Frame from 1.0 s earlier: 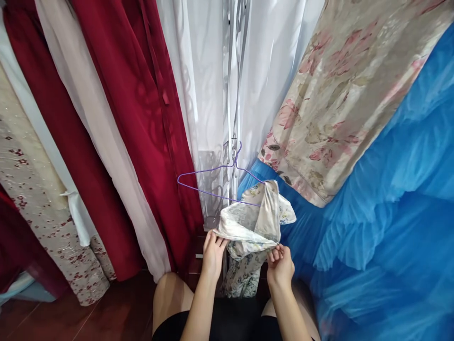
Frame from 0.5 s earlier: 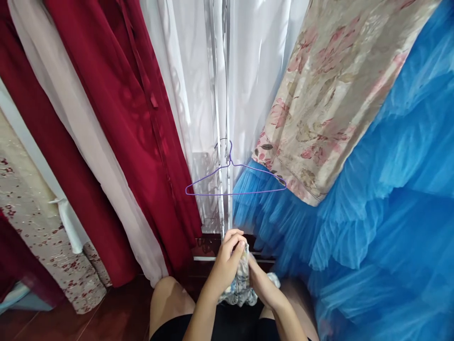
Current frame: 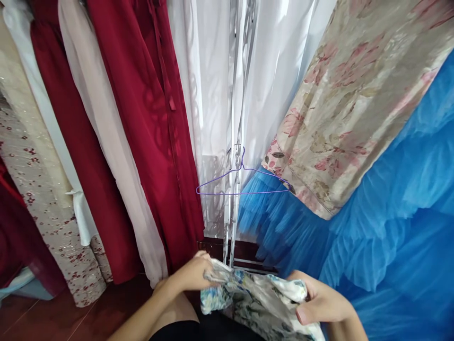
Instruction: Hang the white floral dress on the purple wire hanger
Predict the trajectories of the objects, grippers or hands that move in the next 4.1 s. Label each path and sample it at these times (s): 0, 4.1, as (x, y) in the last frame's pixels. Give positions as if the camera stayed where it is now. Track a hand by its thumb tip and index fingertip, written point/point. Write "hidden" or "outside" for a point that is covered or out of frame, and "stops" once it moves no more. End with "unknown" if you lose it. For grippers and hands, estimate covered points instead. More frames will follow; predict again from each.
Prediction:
right hand: (294, 318)/(293, 312) (257, 267)/(253, 275)

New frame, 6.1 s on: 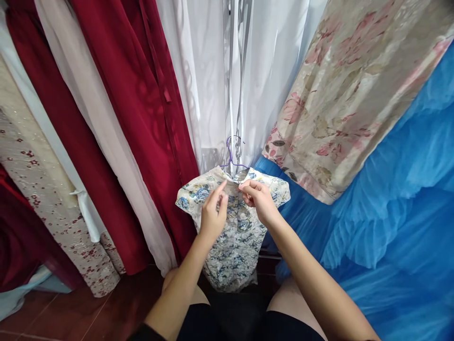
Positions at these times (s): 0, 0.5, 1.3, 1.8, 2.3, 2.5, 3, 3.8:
white floral dress: (233, 225) (229, 212) (241, 222) (246, 243) (254, 294) (267, 285) (272, 228) (236, 223)
left hand: (227, 199)/(228, 188) (184, 162)/(187, 165) (187, 197)/(191, 197) (225, 226)/(233, 222) (252, 252)/(263, 265) (250, 277)/(239, 285) (236, 237)/(229, 246) (187, 203)/(189, 198)
right hand: (239, 187)/(242, 192) (233, 204)/(238, 209) (240, 237)/(243, 243) (255, 253)/(256, 249) (256, 285)/(251, 276) (280, 281)/(275, 273) (298, 177)/(294, 177) (273, 182)/(264, 181)

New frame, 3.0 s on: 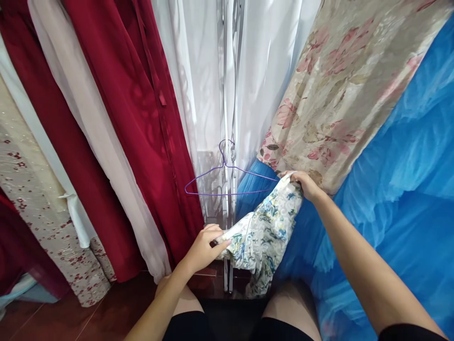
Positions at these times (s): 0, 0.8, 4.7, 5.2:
white floral dress: (266, 232) (230, 227) (226, 227) (233, 223)
left hand: (230, 241)/(223, 250) (181, 206)/(184, 201) (207, 249)/(207, 238) (227, 260)/(224, 251)
right hand: (291, 181)/(288, 181) (267, 186)/(258, 185) unknown

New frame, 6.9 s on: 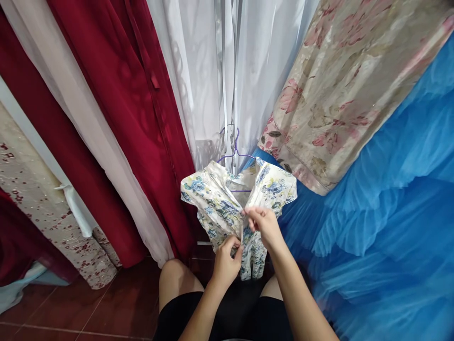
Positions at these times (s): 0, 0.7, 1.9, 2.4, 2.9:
white floral dress: (238, 213) (232, 219) (255, 218) (248, 262) (235, 234)
left hand: (240, 246)/(240, 251) (233, 174)/(236, 174) (214, 210)/(217, 212) (248, 227)/(252, 230) (206, 228)/(200, 228)
right hand: (242, 209)/(243, 217) (238, 176)/(240, 184) (274, 225)/(272, 231) (244, 237)/(237, 240) (260, 207)/(260, 204)

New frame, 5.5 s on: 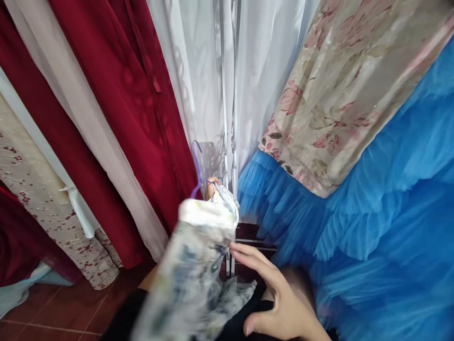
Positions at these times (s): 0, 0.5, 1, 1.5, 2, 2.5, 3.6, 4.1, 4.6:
white floral dress: hidden hidden hidden (220, 216) (222, 214) (219, 219) (242, 225) (244, 261) (251, 215)
right hand: (247, 335)/(236, 259) (260, 277)/(248, 257) (247, 243)/(244, 246) (236, 229)/(236, 240) (229, 197)/(234, 211) (226, 176)/(225, 186) (235, 228)/(237, 235) (247, 239)/(246, 238) (263, 168)/(262, 168)

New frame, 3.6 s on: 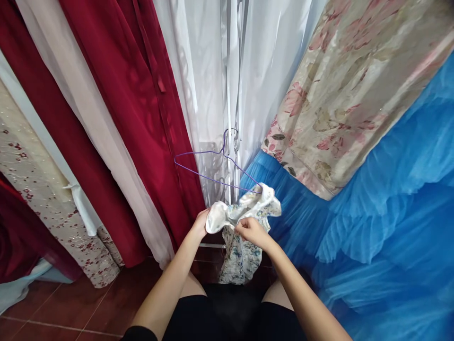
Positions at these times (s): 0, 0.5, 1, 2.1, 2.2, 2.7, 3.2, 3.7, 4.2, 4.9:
white floral dress: (245, 225) (248, 262) (254, 216) (235, 214) (239, 212) (191, 267) (239, 218) (237, 226) (231, 214) (242, 206)
purple wire hanger: (219, 168) (219, 168) (219, 168) (228, 162) (227, 157) (184, 202) (249, 160) (236, 172) stops
left hand: (216, 201)/(218, 206) (254, 231)/(256, 239) (224, 215)/(215, 224) (203, 164)/(200, 169) (204, 163)/(200, 167) (213, 159)/(217, 185) (191, 193)/(209, 193) (215, 226)/(211, 220) (221, 233)/(215, 224) (234, 247)/(233, 243)
right hand: (237, 229)/(239, 235) (251, 240)/(249, 239) (267, 169)/(265, 169) (278, 164)/(282, 175) (278, 157)/(278, 166) (245, 199)/(241, 194) (301, 180)/(298, 185) (295, 193)/(300, 187) (234, 233)/(235, 244) (235, 239)/(235, 250)

